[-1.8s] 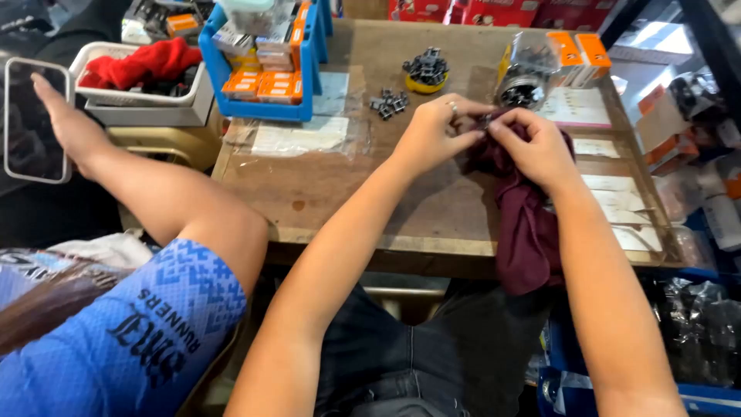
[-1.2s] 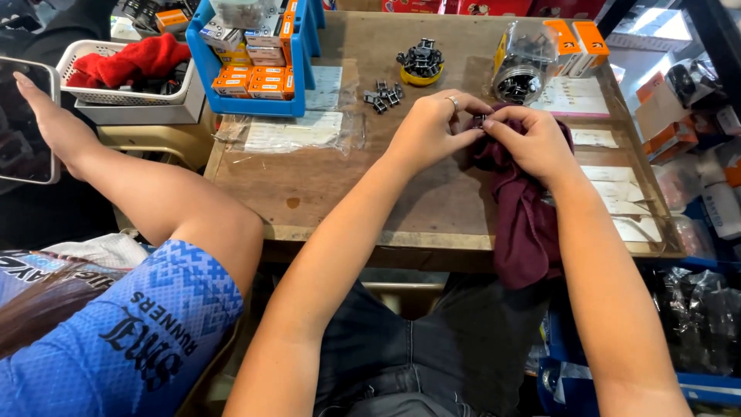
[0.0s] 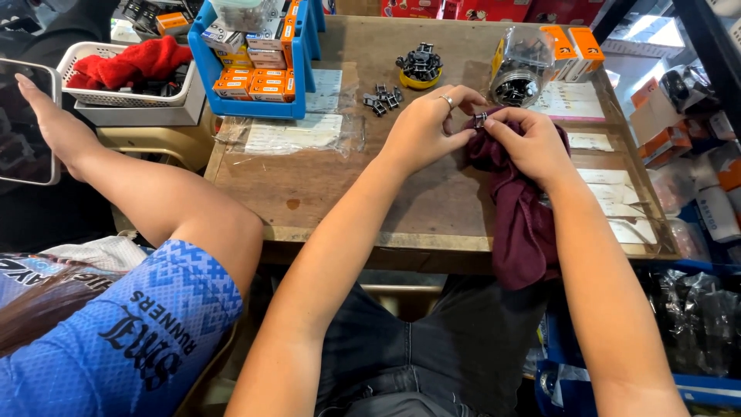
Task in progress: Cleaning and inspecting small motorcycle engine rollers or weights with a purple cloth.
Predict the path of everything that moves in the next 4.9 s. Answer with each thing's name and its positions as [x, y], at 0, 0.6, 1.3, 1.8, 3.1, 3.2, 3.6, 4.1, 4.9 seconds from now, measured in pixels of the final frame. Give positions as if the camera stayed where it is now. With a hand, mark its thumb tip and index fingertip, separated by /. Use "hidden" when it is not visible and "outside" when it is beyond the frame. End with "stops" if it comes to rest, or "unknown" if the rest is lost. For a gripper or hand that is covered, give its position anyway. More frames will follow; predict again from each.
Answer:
left hand: [469, 136]/[478, 104] [468, 139]/[479, 107] [472, 139]/[483, 106] [470, 141]/[479, 102] [472, 145]/[488, 122] [471, 144]/[487, 119] [473, 153]/[490, 119] [475, 145]/[484, 113] [491, 134]/[474, 126]
right hand: [491, 127]/[485, 129] [485, 132]/[483, 132] [484, 132]/[482, 133] [482, 133]/[481, 134] [487, 140]/[492, 141] [487, 141]/[492, 142] [490, 138]/[492, 143] [486, 139]/[488, 136] [501, 126]/[492, 124]

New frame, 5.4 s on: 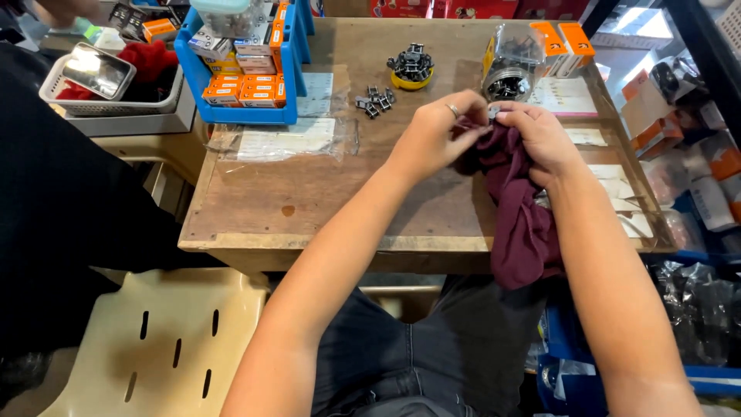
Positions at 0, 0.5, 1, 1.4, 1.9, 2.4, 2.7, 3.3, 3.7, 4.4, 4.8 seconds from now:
small dark metal chain link: [492, 114] [483, 111] [479, 114] [476, 115] [471, 130] [470, 130] [465, 152] [460, 166] [469, 137] stops
left hand: [482, 129]/[483, 118] [469, 111]/[471, 98] [469, 120]/[468, 105] [467, 120]/[462, 97] [463, 134]/[455, 108] [463, 136]/[451, 110] [459, 132]/[450, 106] [453, 174]/[461, 152] [458, 143]/[460, 133] [462, 135]/[462, 124] [461, 136]/[458, 130]
right hand: [502, 116]/[493, 107] [486, 116]/[487, 98] [483, 123]/[482, 106] [483, 122]/[479, 109] [476, 136]/[477, 126] [476, 138]/[477, 128] [474, 137]/[473, 129] [506, 125]/[510, 116] [477, 147]/[478, 136] [477, 138]/[477, 129] [471, 140]/[474, 132]

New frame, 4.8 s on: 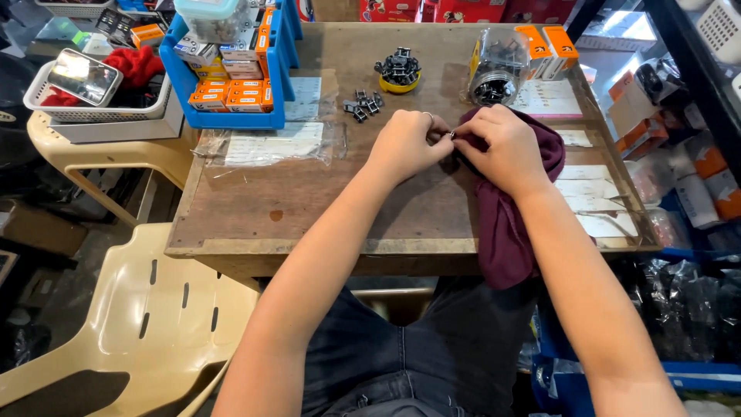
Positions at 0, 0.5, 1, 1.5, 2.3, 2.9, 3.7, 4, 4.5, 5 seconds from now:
left hand: [446, 139]/[443, 133] [453, 131]/[456, 102] [454, 146]/[456, 118] [454, 159]/[455, 134] [445, 169]/[442, 141] [454, 139]/[451, 127] [446, 142]/[447, 123] [450, 137]/[451, 130] [446, 144]/[447, 128] [444, 141]/[441, 129]
right hand: [456, 142]/[459, 134] [463, 131]/[463, 124] [465, 135]/[462, 135] [465, 150]/[462, 142] [457, 154]/[454, 145] [461, 135]/[459, 131] [459, 132]/[460, 123] [485, 105]/[503, 99] [469, 125]/[498, 113] [458, 137]/[459, 125]

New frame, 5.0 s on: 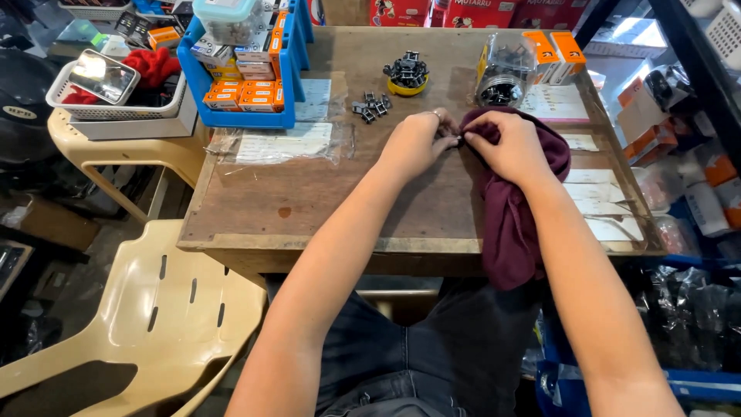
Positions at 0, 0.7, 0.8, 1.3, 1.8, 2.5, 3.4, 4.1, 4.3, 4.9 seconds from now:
left hand: [452, 144]/[449, 133] [447, 149]/[448, 128] [447, 148]/[449, 127] [446, 145]/[450, 124] [450, 146]/[452, 124] [447, 154]/[448, 113] [449, 151]/[452, 123] [448, 153]/[451, 127] [448, 144]/[452, 113] [422, 90]/[423, 65]
right hand: [467, 141]/[468, 129] [465, 153]/[463, 135] [465, 152]/[462, 135] [464, 142]/[463, 131] [470, 145]/[468, 133] [465, 156]/[458, 132] [459, 155]/[463, 143] [461, 154]/[465, 143] [468, 145]/[468, 138] [461, 142]/[461, 130]

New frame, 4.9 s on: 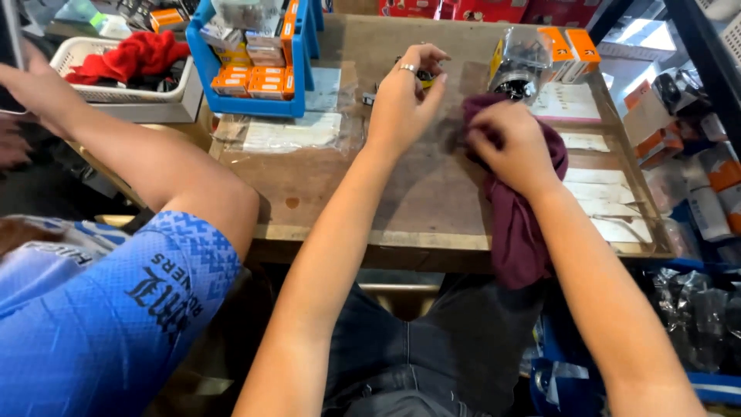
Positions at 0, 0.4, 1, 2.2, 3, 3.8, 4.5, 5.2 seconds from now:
small dark metal chain link: hidden hidden [456, 131] [481, 120] [486, 117] [479, 118] [488, 110] [477, 120]
left hand: [439, 82]/[441, 57] [441, 97]/[436, 75] [450, 135]/[451, 127] [477, 129]/[482, 104] [475, 119]/[487, 107] [471, 125]/[472, 120] [460, 95]/[469, 95] [471, 135]/[472, 110]
right hand: [475, 137]/[476, 125] [473, 144]/[478, 133] [475, 138]/[476, 121] [481, 130]/[489, 108] [481, 131]/[491, 114] [474, 128]/[483, 111] [484, 132]/[495, 115] [473, 135]/[479, 125]

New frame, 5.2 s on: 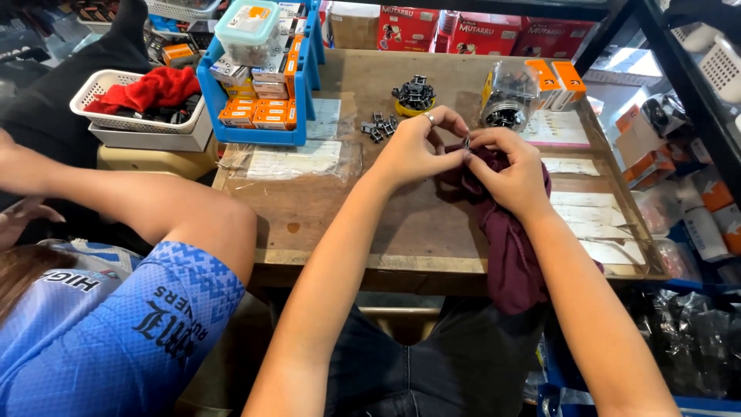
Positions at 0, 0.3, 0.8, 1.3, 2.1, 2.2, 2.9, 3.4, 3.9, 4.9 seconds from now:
left hand: [462, 157]/[461, 133] [454, 158]/[453, 137] [458, 162]/[444, 134] [458, 155]/[453, 137] [455, 162]/[466, 139] [455, 165]/[465, 140] [457, 160]/[457, 129] [460, 159]/[459, 132] [452, 149]/[456, 129] [461, 158]/[468, 137]
right hand: [464, 156]/[469, 147] [463, 162]/[466, 148] [461, 165]/[461, 151] [473, 158]/[468, 155] [467, 156]/[470, 168] [467, 154]/[471, 169] [456, 165]/[467, 138] [466, 149]/[470, 141] [463, 156]/[468, 139] [473, 145]/[471, 154]

